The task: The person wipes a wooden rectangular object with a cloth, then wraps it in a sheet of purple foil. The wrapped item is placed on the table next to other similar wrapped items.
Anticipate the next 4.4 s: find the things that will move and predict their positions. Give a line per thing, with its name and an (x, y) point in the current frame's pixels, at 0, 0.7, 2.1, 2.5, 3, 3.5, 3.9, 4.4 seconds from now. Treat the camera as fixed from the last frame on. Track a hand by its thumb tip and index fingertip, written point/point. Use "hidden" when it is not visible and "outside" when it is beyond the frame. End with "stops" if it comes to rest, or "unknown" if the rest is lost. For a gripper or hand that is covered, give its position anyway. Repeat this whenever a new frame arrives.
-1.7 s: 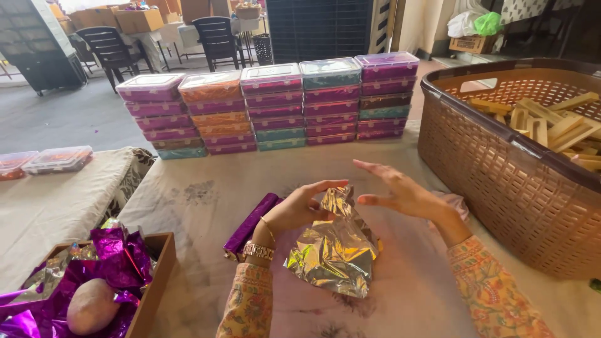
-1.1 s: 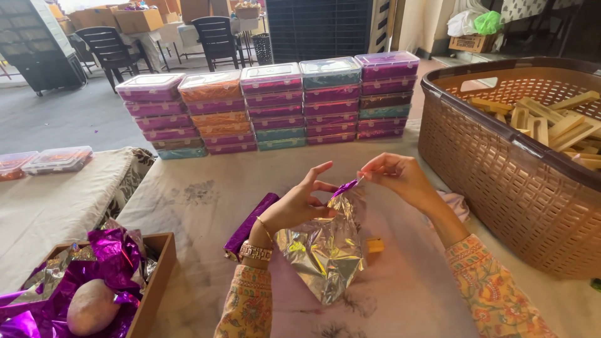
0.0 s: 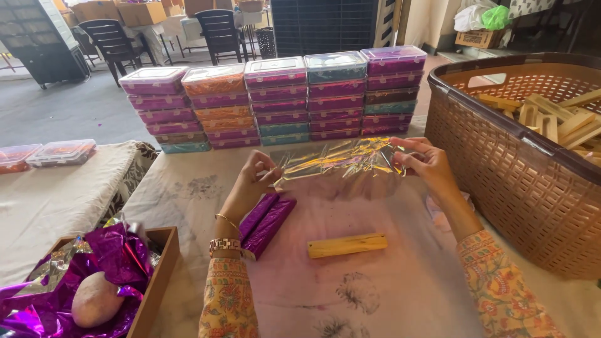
purple and silver foil sheet: (338, 160) (332, 169) (292, 181) (283, 171) (285, 167) (327, 245) (305, 233) (339, 249)
rectangular wooden block: (347, 246) (347, 246) (347, 246) (347, 246) (355, 229) (353, 238) (312, 268) (337, 227)
left hand: (278, 169)/(269, 165) (283, 180)/(275, 145) (340, 201)/(329, 159) (297, 182)/(301, 155) (301, 183)/(311, 151) (372, 288)/(376, 265) (379, 308)/(367, 270) (384, 312)/(369, 263)
right hand: (399, 156)/(393, 142) (394, 170)/(387, 142) (345, 186)/(350, 153) (342, 237)/(329, 210) (366, 240)/(357, 221) (363, 250)/(355, 226) (323, 286)/(312, 258) (344, 242)/(338, 223)

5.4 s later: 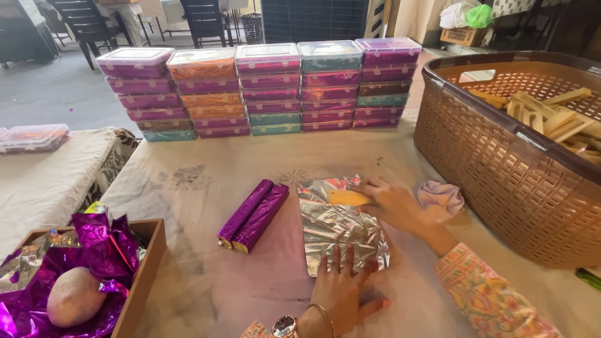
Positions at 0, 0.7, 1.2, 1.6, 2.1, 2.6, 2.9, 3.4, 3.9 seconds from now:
purple and silver foil sheet: (341, 225) (337, 210) (339, 206) (340, 209) (339, 210) (340, 213) stops
rectangular wooden block: (355, 198) (344, 240) stops
left hand: (385, 302)/(374, 259) (359, 262)/(352, 249) (331, 253)/(332, 235) (326, 254)/(324, 234) (332, 250)/(323, 238) (335, 248)/(330, 237) (336, 249)/(327, 238) stops
right hand: (358, 212)/(353, 190) (353, 252)/(346, 232) (358, 256)/(346, 233) (365, 253)/(354, 231) (372, 249)/(360, 232) (370, 244)/(364, 229) (378, 236)/(372, 229) (378, 230)/(373, 221) (377, 229)/(370, 219)

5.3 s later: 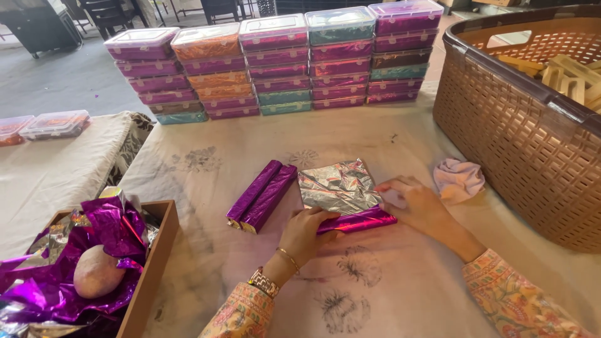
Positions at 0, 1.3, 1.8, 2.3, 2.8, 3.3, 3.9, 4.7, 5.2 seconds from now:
left hand: (341, 235)/(337, 216) (337, 223)/(323, 214) (332, 227)/(322, 218) (330, 224)/(316, 215) (326, 217)/(311, 219) (329, 227)/(322, 212) (326, 222)/(316, 214) (327, 224)/(313, 212) (324, 219)/(312, 213)
right hand: (380, 207)/(376, 194) (374, 227)/(371, 210) (378, 224)/(368, 205) (378, 220)/(373, 206) (378, 213)/(377, 200) stops

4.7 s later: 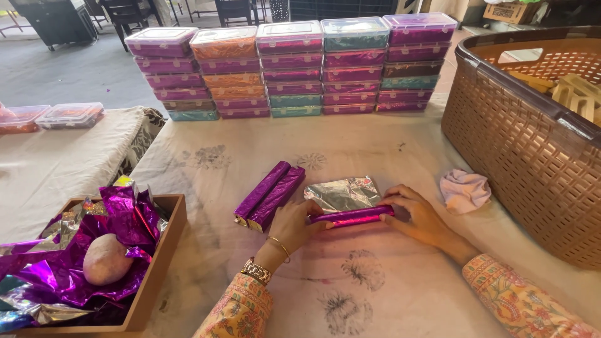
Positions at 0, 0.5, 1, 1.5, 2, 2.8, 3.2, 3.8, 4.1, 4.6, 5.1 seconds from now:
purple and silver foil sheet: (346, 202) (346, 202) (347, 204) (346, 205) (348, 206) (350, 209) (350, 211) stops
left hand: (332, 225)/(318, 212) (329, 219)/(318, 213) (328, 215)/(314, 210) (325, 222)/(314, 213) (322, 217)/(312, 216) (326, 218)/(318, 213) (326, 219)/(316, 211) (325, 221)/(311, 193) (326, 224)/(313, 189) (327, 223)/(324, 212) (328, 219)/(326, 206)

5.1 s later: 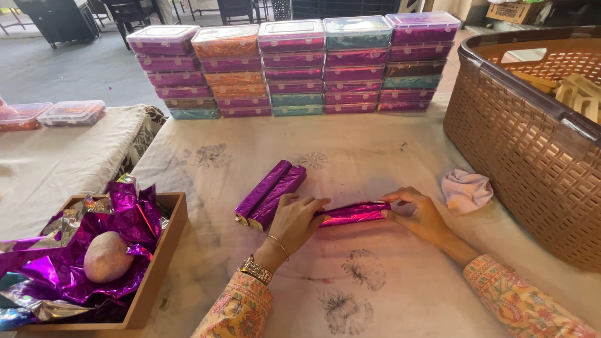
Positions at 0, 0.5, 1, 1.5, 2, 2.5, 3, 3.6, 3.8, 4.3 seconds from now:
purple and silver foil sheet: (352, 213) (353, 214) (354, 217) (313, 199) (298, 196) (296, 195) (303, 196) stops
rectangular wooden block: (352, 215) (353, 214) (354, 217) (313, 199) (298, 196) (296, 195) (303, 196) stops
left hand: (328, 218)/(326, 205) (333, 223)/(328, 215) (336, 232)/(330, 217) (297, 215)/(291, 215) (283, 213)/(277, 213) (281, 214)/(274, 210) (294, 218)/(281, 205) (289, 214)/(284, 206) (287, 213)/(284, 204) (285, 209)/(280, 207)
right hand: (385, 215)/(382, 201) (381, 218)/(376, 204) (381, 218)/(375, 203) (383, 216)/(377, 195) (384, 217)/(377, 197) (383, 217)/(376, 199) (395, 207)/(390, 191) (429, 195)/(434, 187) stops

